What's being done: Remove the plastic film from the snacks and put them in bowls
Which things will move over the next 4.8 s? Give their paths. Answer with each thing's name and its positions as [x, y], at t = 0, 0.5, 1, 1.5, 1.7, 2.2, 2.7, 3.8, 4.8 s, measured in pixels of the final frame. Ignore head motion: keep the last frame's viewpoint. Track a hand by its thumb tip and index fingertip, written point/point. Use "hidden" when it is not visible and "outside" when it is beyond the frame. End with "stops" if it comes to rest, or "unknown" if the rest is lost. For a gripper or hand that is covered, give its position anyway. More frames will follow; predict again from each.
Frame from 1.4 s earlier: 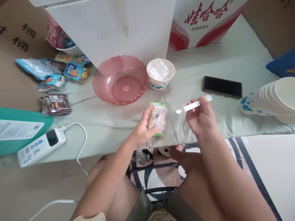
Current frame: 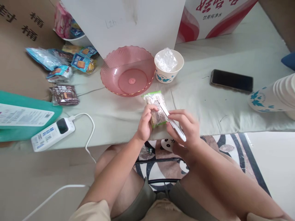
yellow and green cracker packets: [156, 109] [151, 107] [160, 111] [167, 117] [164, 115] [157, 107] [174, 111] [152, 118] [134, 80]
clear plastic film: [156, 107] [150, 106] [161, 111] [174, 115] [175, 105] [157, 121] [164, 137] [112, 131] [85, 133]
white utility knife: [172, 123] [177, 138] [187, 101] [185, 103] stops
left hand: [150, 112]/[156, 113] [140, 106]/[145, 108] [161, 118]/[150, 96] [167, 120]/[168, 100] [160, 107]/[163, 97] [158, 109]/[150, 93] [168, 114]/[163, 103] [98, 101]/[88, 116] [28, 106]/[54, 118]
right hand: [167, 123]/[166, 120] [172, 136]/[170, 136] [188, 108]/[181, 103] [185, 105]/[183, 107] [201, 98]/[198, 98] [162, 143]/[161, 145] [164, 121]/[166, 110] [149, 122]/[144, 114] unknown

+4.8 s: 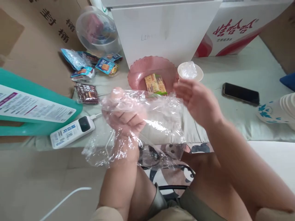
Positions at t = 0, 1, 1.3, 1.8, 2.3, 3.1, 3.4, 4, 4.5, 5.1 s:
clear plastic film: [141, 126] [182, 118] [181, 114] [174, 120] [177, 118] [187, 149] [189, 129] [183, 122] [184, 125] [178, 126]
left hand: [109, 98]/[114, 111] [163, 108]/[159, 113] [154, 102]/[149, 102] [148, 98]/[141, 98] [151, 113]/[150, 110] [172, 121]/[165, 120] [162, 109]/[174, 107] [181, 120]/[176, 113] [179, 118]/[173, 119] [173, 121]/[166, 109]

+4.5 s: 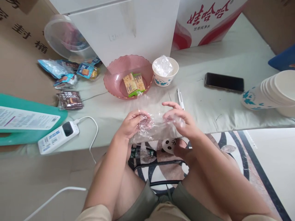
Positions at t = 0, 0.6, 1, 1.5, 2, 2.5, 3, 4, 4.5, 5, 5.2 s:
clear plastic film: [157, 123] [154, 124] [154, 122] [155, 119] [154, 118] [167, 54] hidden hidden hidden hidden hidden
brown cocoa snack packets: [70, 100] [70, 100] [70, 100] [70, 100] [70, 100] [70, 100] [70, 100] [70, 100] [79, 99] [163, 112] [161, 108]
clear plastic film: [70, 100] [70, 100] [70, 100] [70, 100] [70, 100] [70, 100] [70, 100] [70, 100] [78, 100] [164, 113] [161, 109]
left hand: [149, 116]/[147, 117] [147, 120]/[141, 108] [151, 116]/[150, 113] [149, 116]/[148, 114] [154, 122]/[153, 117] [150, 111]/[149, 113] [149, 112]/[149, 115] unknown
right hand: [165, 118]/[163, 120] [160, 119]/[161, 108] [160, 118]/[158, 117] [163, 117]/[163, 113] [152, 121]/[156, 119] [172, 66]/[170, 63] [159, 79]/[165, 78] [73, 116]/[61, 108] [77, 105]/[67, 102] [166, 123]/[167, 114] [174, 117]/[173, 114]

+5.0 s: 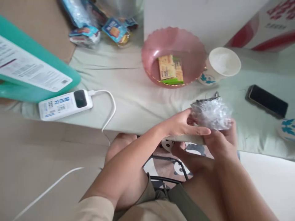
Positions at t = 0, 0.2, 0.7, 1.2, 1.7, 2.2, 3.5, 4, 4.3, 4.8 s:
white utility knife: [219, 106] [219, 106] [244, 111] [250, 109] [232, 111] [241, 110] [230, 115] stops
brown cocoa snack packets: [211, 114] [203, 107] [200, 112] [195, 111] [194, 113] [191, 110] [185, 115] [186, 117] [179, 114] [175, 112]
clear plastic film: [212, 115] [203, 108] [202, 112] [198, 111] [196, 113] [194, 111] [181, 116] [187, 128] [185, 123] [175, 119]
left hand: [213, 129]/[205, 115] [213, 113]/[199, 104] [208, 117]/[195, 95] [197, 117]/[196, 103] [194, 118]/[193, 105] [193, 118]/[193, 108] [172, 106]/[172, 107] [178, 129]/[175, 124] [171, 121]/[177, 112] [168, 110]/[167, 105]
right hand: [208, 127]/[214, 117] [216, 122]/[216, 119] [240, 113]/[246, 106] [263, 110]/[268, 107] [240, 112]/[243, 109] [236, 117]/[234, 116] [217, 119]/[210, 119] [209, 130]/[203, 126] [194, 129]/[186, 120] [183, 119]/[184, 105]

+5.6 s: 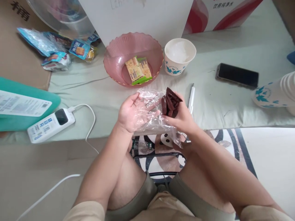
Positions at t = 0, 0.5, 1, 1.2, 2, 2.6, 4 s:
brown cocoa snack packets: [171, 103] [201, 93] [137, 68] stops
clear plastic film: [153, 114] [146, 121] [150, 125] [143, 128] [161, 113] [164, 115] [162, 120]
left hand: [139, 92]/[143, 100] [136, 101]/[134, 104] [141, 105]/[139, 110] [133, 105]/[131, 111] [121, 84]/[123, 92] [136, 105]/[137, 100] [138, 104]/[134, 102]
right hand: [161, 117]/[167, 94] [193, 91]/[195, 86] [140, 55]/[143, 49] [170, 94]/[170, 81] [188, 96]/[189, 100] [188, 101]/[188, 100] [187, 105]/[185, 106]

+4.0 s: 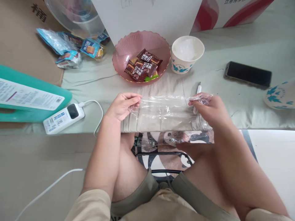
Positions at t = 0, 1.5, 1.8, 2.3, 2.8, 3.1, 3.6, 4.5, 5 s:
clear plastic film: [167, 117] [169, 115] [169, 115] [175, 111] [173, 122] [169, 118] [165, 116] [166, 118] [166, 126]
left hand: [144, 100]/[140, 98] [144, 104]/[134, 102] [145, 105]/[136, 103] [151, 107]/[141, 104] [169, 112]/[162, 106] [167, 103]/[159, 103] [167, 105]/[158, 104] [167, 103]/[158, 103] [168, 117]/[166, 107]
right hand: [192, 103]/[190, 104] [193, 103]/[190, 103] [193, 103]/[191, 103] [204, 96]/[213, 80] [170, 109]/[169, 110] [175, 108]/[169, 116] [172, 111]/[168, 111] [169, 113]/[168, 106] [166, 111]/[169, 112]

